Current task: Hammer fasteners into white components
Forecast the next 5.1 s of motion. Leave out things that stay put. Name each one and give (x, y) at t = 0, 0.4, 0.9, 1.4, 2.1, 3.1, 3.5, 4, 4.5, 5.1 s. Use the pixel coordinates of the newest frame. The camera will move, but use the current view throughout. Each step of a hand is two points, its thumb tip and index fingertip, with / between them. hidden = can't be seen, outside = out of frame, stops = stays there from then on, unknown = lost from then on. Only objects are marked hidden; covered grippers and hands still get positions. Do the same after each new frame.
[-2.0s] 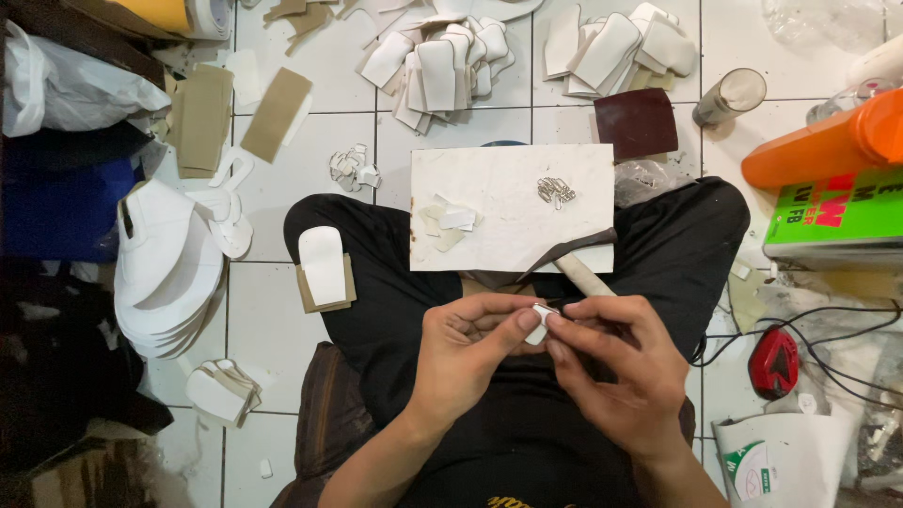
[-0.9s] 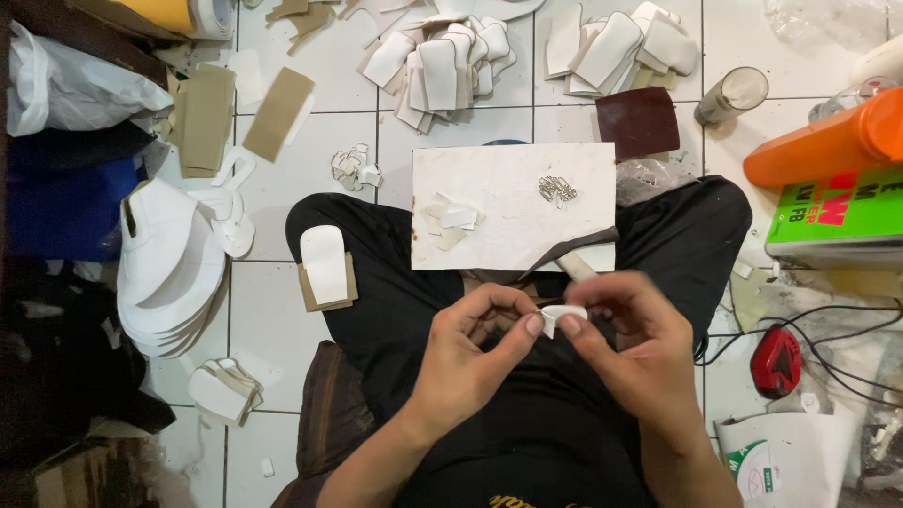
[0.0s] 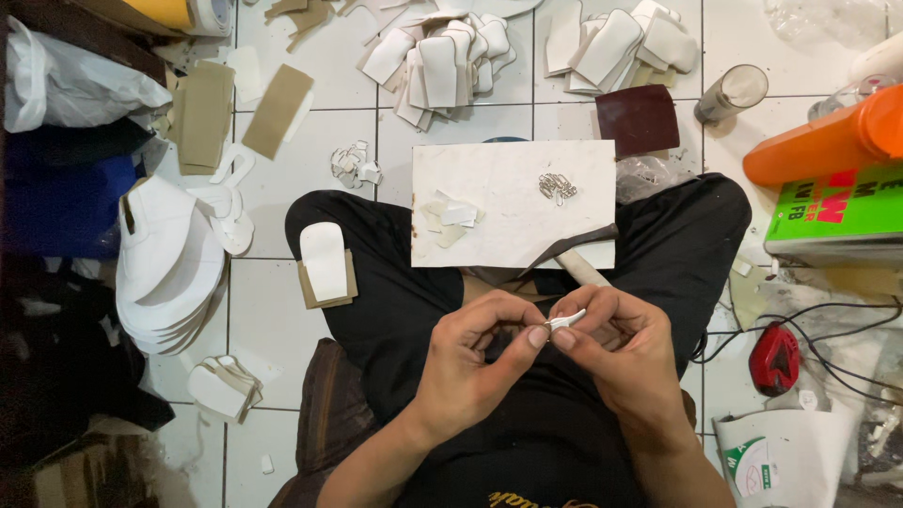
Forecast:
small white tab with metal loop: (564, 320) (557, 324) (554, 331) (551, 335) (547, 342) (543, 314) (523, 323) (522, 327) (532, 319) (536, 315)
left hand: (543, 331)/(543, 331) (534, 327)/(533, 330) (535, 347)/(537, 330) (527, 345)/(531, 341) (528, 341)/(527, 342) (541, 333)/(543, 309) (522, 326)/(517, 326) (520, 328)/(514, 327) (534, 325)/(528, 323) (528, 318)/(527, 309)
right hand: (554, 336)/(580, 340) (543, 334)/(546, 282) (545, 344)/(558, 322) (545, 352)/(555, 330) (547, 350)/(548, 333) (558, 309)/(554, 310) (527, 326)/(535, 322) (546, 338)/(540, 320) (549, 312)/(545, 315) (542, 321)/(570, 271)

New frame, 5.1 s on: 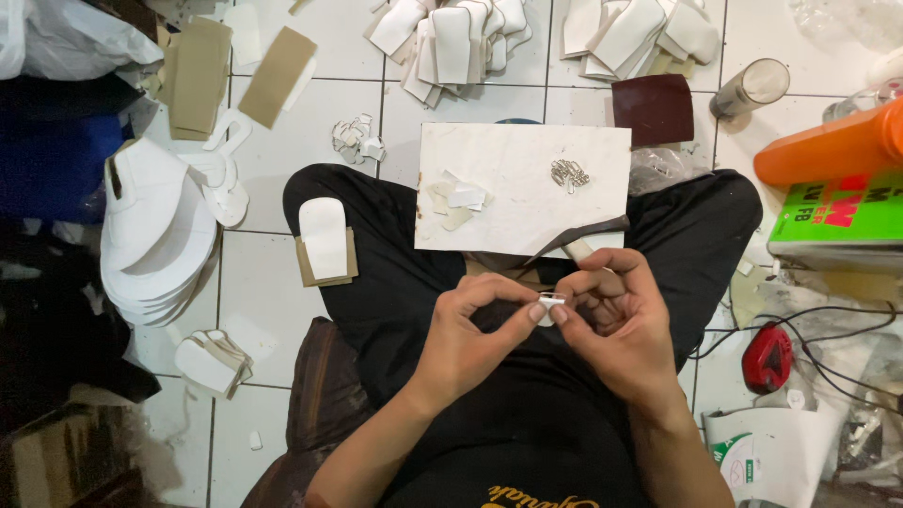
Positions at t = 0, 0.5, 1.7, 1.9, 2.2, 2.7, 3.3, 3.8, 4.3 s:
cobbler's hammer with pale handle: (581, 251) (581, 251) (582, 230) (581, 230) (563, 231) (566, 236) (563, 231) (564, 230) (611, 253)
small white tab with metal loop: (549, 306) (547, 317) (538, 214) (535, 213) (532, 220) (532, 220) (529, 217) (531, 219) (525, 227)
left hand: (543, 309)/(541, 300) (540, 313)/(542, 308) (528, 216)/(520, 222) (526, 218)/(519, 222) (526, 220)/(518, 222) (524, 219)/(518, 222) (523, 220)/(519, 223) (523, 221)/(519, 225) (520, 233)/(519, 221)
right hand: (552, 312)/(584, 263) (549, 325)/(565, 273) (583, 243)/(568, 249) (578, 241)/(567, 252) (564, 238)/(557, 251) (557, 252)/(559, 265) (567, 240)/(564, 259) (566, 241)/(567, 258) (605, 265)/(622, 262)

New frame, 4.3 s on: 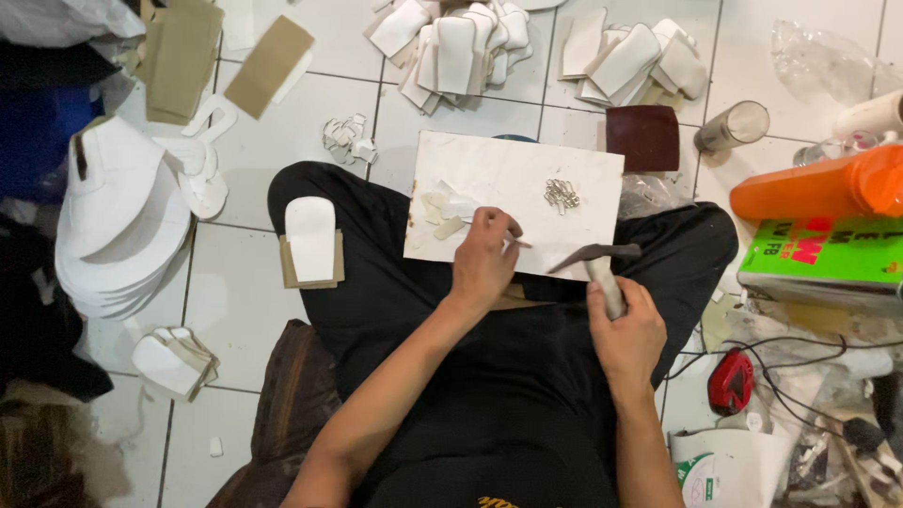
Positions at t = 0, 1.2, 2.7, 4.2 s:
cobbler's hammer with pale handle: (602, 275) (582, 268) stops
small white tab with metal loop: (521, 243) (532, 300) hidden hidden
left hand: (514, 248)/(515, 236) (514, 309)/(513, 301) (287, 147)/(279, 135) (458, 216)/(459, 203)
right hand: (596, 286)/(612, 283) (524, 305)/(536, 271) (539, 298)/(534, 285) (584, 195)/(584, 192)

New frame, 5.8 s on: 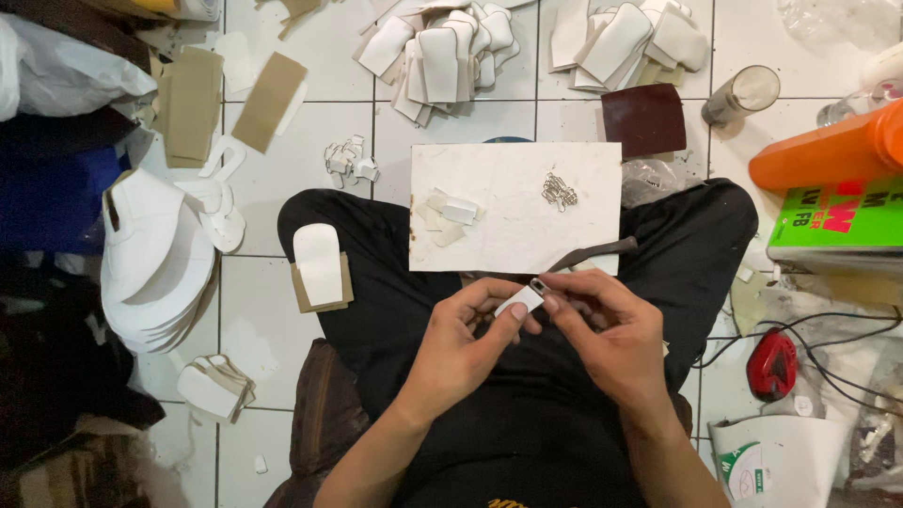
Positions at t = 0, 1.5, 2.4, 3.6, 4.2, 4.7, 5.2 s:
small white tab: (519, 302) (527, 347) (526, 332) (541, 330) (546, 325) (551, 335) (551, 339)
small metal loop fastener: (538, 285) (539, 342) (549, 325) hidden hidden hidden hidden
left hand: (529, 308)/(538, 298) (539, 351)/(541, 354) (536, 339)/(532, 317) (537, 343)/(541, 329) (544, 343)/(526, 298) (536, 339)/(534, 338) (536, 345)/(535, 343)
right hand: (542, 297)/(545, 279) (542, 355)/(535, 328) (552, 340)/(561, 314) (561, 346)/(543, 340) (558, 330)/(560, 317) (562, 332)/(555, 315) (556, 356)/(560, 346)

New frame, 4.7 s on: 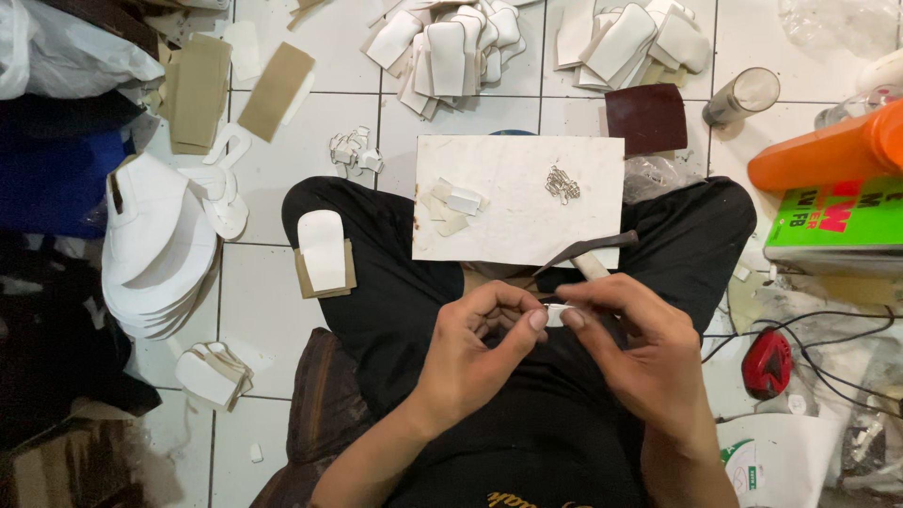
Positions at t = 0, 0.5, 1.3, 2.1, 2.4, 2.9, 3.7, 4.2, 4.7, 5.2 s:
small white tab: (557, 313) (557, 318) (565, 334) (558, 333) (550, 343) (545, 341) (551, 309) (536, 323) (547, 323) (535, 310)
small metal loop fastener: hidden hidden (547, 335) (539, 330) (535, 336) (543, 324) (558, 302) (535, 319) (548, 318) (537, 303)
left hand: (542, 317)/(540, 317) (543, 322)/(542, 321) (547, 345)/(539, 346) (542, 342)/(540, 335) (535, 342)/(538, 341) (533, 343)/(534, 340) (552, 328)/(550, 307) (536, 333)/(524, 329) (537, 323)/(537, 315) (533, 307)/(531, 304)
right hand: (568, 311)/(561, 295) (561, 336)/(566, 325) (559, 349)/(578, 352) (561, 341)/(605, 332) (556, 352)/(565, 313) (548, 351)/(558, 333) (567, 309)/(580, 305) (543, 331)/(553, 304) (547, 331)/(559, 309) (547, 302)/(548, 299)

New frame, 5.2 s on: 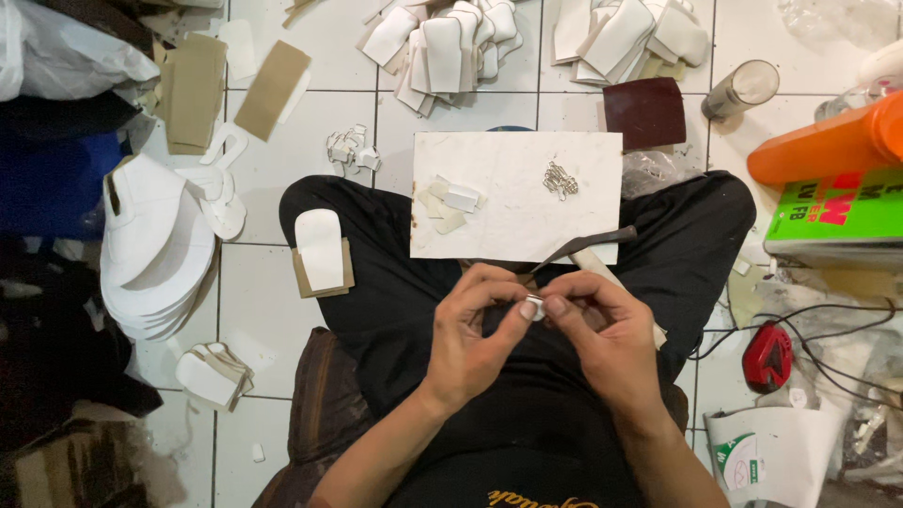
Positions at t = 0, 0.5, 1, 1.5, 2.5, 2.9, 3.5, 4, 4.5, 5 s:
cobbler's hammer with pale handle: (590, 262) (590, 262) (590, 262) (584, 260) (557, 241) (548, 238) (560, 251) (568, 243) (601, 264) (585, 266)
small white tab: (535, 306) (545, 300) (539, 308) (516, 224) (528, 226) (524, 227) (527, 228) (527, 225) (519, 232) (522, 305)
small metal loop fastener: (536, 299) (543, 296) (538, 301) hidden hidden hidden hidden hidden hidden (508, 294)
left hand: (532, 304)/(531, 300) (542, 303)/(537, 294) (545, 306)/(541, 283) (512, 219)/(507, 223) (519, 235)/(518, 224) (519, 237)/(519, 223) (519, 237)/(518, 224) (520, 237)/(519, 221) (512, 243)/(511, 234) (505, 298)/(510, 309)
right hand: (546, 298)/(548, 295) (549, 309)/(582, 275) (541, 313)/(551, 270) (577, 290)/(601, 260) (560, 243)/(554, 260) (554, 244)/(545, 263) (563, 236)/(561, 273) (554, 248)/(555, 271) (606, 264)/(608, 267) (564, 309)/(537, 286)

